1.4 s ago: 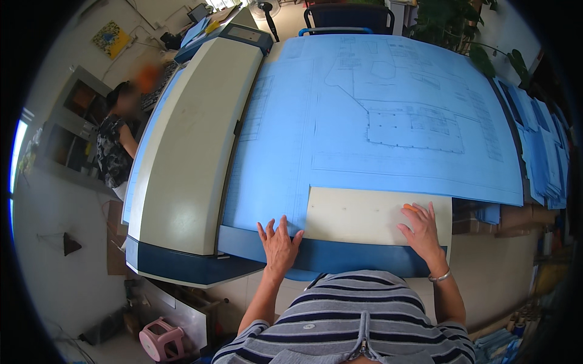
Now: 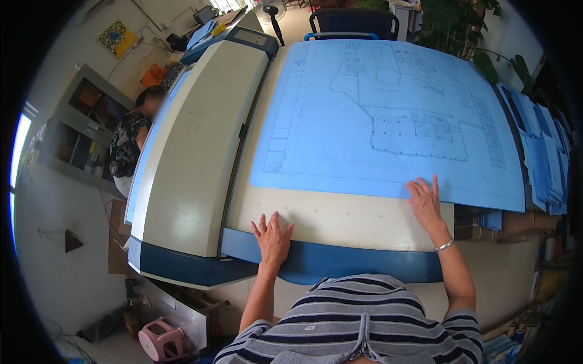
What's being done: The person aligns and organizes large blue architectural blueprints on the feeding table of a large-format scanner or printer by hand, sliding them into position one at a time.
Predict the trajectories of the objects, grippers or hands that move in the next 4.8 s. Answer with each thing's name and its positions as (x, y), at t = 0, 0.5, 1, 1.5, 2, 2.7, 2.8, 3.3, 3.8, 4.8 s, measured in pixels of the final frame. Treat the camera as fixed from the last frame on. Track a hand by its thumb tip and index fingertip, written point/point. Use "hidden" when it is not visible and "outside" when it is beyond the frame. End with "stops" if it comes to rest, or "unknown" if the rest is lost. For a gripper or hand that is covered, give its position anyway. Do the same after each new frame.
blue blueprint sheet with sparse floor plan: (387, 111) (388, 107) (393, 104) (394, 102) (399, 85) (391, 84) (389, 81) (381, 64) (386, 54) (378, 55)
left hand: (291, 225)/(275, 213) (308, 201)/(308, 181) (304, 188)/(307, 177) (293, 202)/(296, 192) (284, 203)/(290, 193) (297, 202)/(295, 194) (299, 203)/(295, 195) (300, 208)/(291, 201) (300, 202)/(291, 194) (300, 205)/(288, 195)
right hand: (411, 199)/(408, 186) (416, 193)/(411, 189) (447, 199)/(442, 187) (460, 208)/(453, 192) (451, 220)/(452, 204) (428, 222)/(428, 210) (428, 222)/(429, 212) (429, 224)/(432, 213) (434, 218)/(440, 212) (429, 224)/(435, 211)

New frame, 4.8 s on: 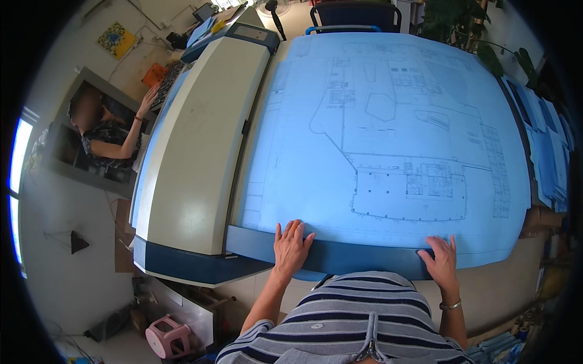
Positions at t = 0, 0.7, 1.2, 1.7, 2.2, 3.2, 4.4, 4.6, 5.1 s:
blue blueprint sheet with sparse floor plan: (386, 136) (385, 137) (387, 136) (400, 137) (433, 140) (479, 148) (460, 148) (463, 149) (441, 153)
left hand: (312, 234)/(301, 225) (308, 233)/(299, 225) (305, 230)/(294, 224) (324, 229)/(301, 222) (414, 244)/(406, 225) (466, 245)/(462, 227) (454, 238)/(443, 228) (464, 240)/(454, 227) (444, 235)/(427, 228)
right hand: (421, 253)/(428, 241) (417, 253)/(426, 242) (415, 257)/(423, 242) (429, 262)/(431, 246) (471, 259)/(473, 245) (507, 250)/(509, 237) (510, 238)/(513, 226) (512, 226)/(514, 214) (513, 204)/(514, 191)

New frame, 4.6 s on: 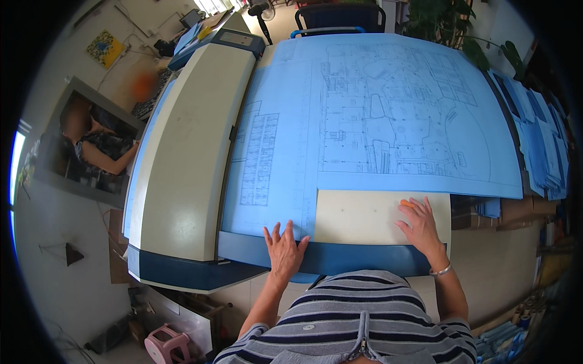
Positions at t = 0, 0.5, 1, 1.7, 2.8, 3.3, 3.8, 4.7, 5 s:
blue blueprint sheet with sparse floor plan: (264, 141) (248, 150) (237, 171) hidden hidden hidden hidden hidden hidden
blue blueprint sheet with dense floor plan and oval: (387, 109) (387, 109) (383, 103) (380, 89) (377, 68) (385, 66) (378, 67) stops
left hand: (305, 237)/(287, 222) (279, 230)/(256, 222) (312, 214)/(300, 195) (293, 197)/(293, 194) (317, 188)/(308, 183) unknown
right hand: (399, 223)/(401, 208) (409, 194)/(407, 178) (413, 190)/(409, 184) (414, 202)/(408, 200) (422, 194)/(427, 186) (428, 187)/(435, 183) (429, 189)/(436, 182) (427, 193)/(434, 184) (427, 194)/(433, 184)

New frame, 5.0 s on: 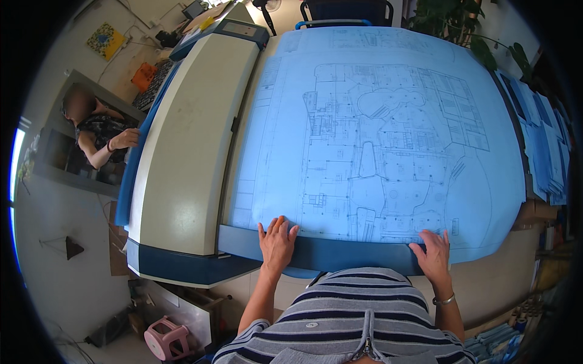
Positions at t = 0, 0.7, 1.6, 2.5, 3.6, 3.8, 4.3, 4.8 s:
blue blueprint sheet with dense floor plan and oval: (371, 132) (372, 132) (411, 134) (451, 140) (432, 137) (437, 138) (429, 140) (418, 145)
left hand: (296, 227)/(286, 222) (292, 223)/(283, 223) (406, 239)/(398, 228) (457, 233)/(456, 221) (428, 221)/(414, 219) (445, 222)/(434, 213) (447, 225)/(437, 216) (438, 221)/(423, 215)
right hand: (413, 246)/(421, 235) (411, 251)/(419, 237) (469, 250)/(472, 237) (499, 242)/(502, 230) (502, 233)/(504, 223) (502, 231)/(504, 220) (508, 200)/(509, 189) (508, 192)/(508, 183)

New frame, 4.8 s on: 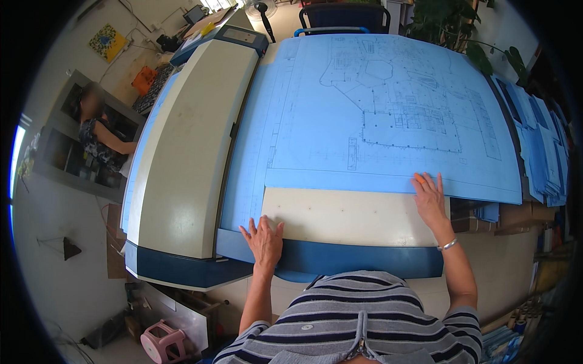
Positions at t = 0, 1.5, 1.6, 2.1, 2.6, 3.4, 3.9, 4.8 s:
blue blueprint sheet with angular floor plan: (389, 107) (417, 106) (416, 109) (400, 119) (391, 115) (387, 93) (387, 100) (388, 100)
left hand: (280, 225)/(263, 217) (306, 182)/(307, 180) (303, 189)/(304, 188) (282, 224)/(288, 213) (295, 219)/(290, 209) (304, 218)/(293, 214) (308, 219)/(296, 210) (303, 222)/(293, 216)
right hand: (418, 194)/(414, 181) (443, 189)/(437, 176) (445, 198)/(438, 184) (427, 236)/(427, 223) (425, 237)/(427, 226) (435, 223)/(440, 213) (434, 224)/(443, 211) (432, 229)/(441, 217)

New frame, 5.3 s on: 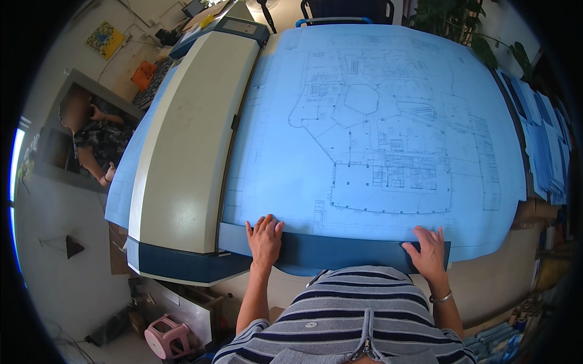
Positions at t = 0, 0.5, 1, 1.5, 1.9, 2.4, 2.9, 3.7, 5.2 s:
blue blueprint sheet with angular floor plan: (366, 130) (366, 128) (386, 129) (406, 129) (416, 133) (441, 141) (473, 147) (467, 149) hidden
blue blueprint sheet with gridded floor plan: hidden hidden (533, 150) (533, 150) (533, 150) (533, 150) (533, 150) (533, 150) (530, 136)
left hand: (281, 224)/(274, 221) (279, 220)/(271, 219) (369, 234)/(364, 226) (402, 237)/(396, 231) (396, 231)/(384, 229) (442, 232)/(435, 225) (476, 236)/(473, 227) (481, 235)/(477, 228) (485, 190)/(493, 175)
right hand: (404, 245)/(416, 231) (402, 249)/(412, 233) (443, 250)/(447, 236) (465, 248)/(468, 235) unknown

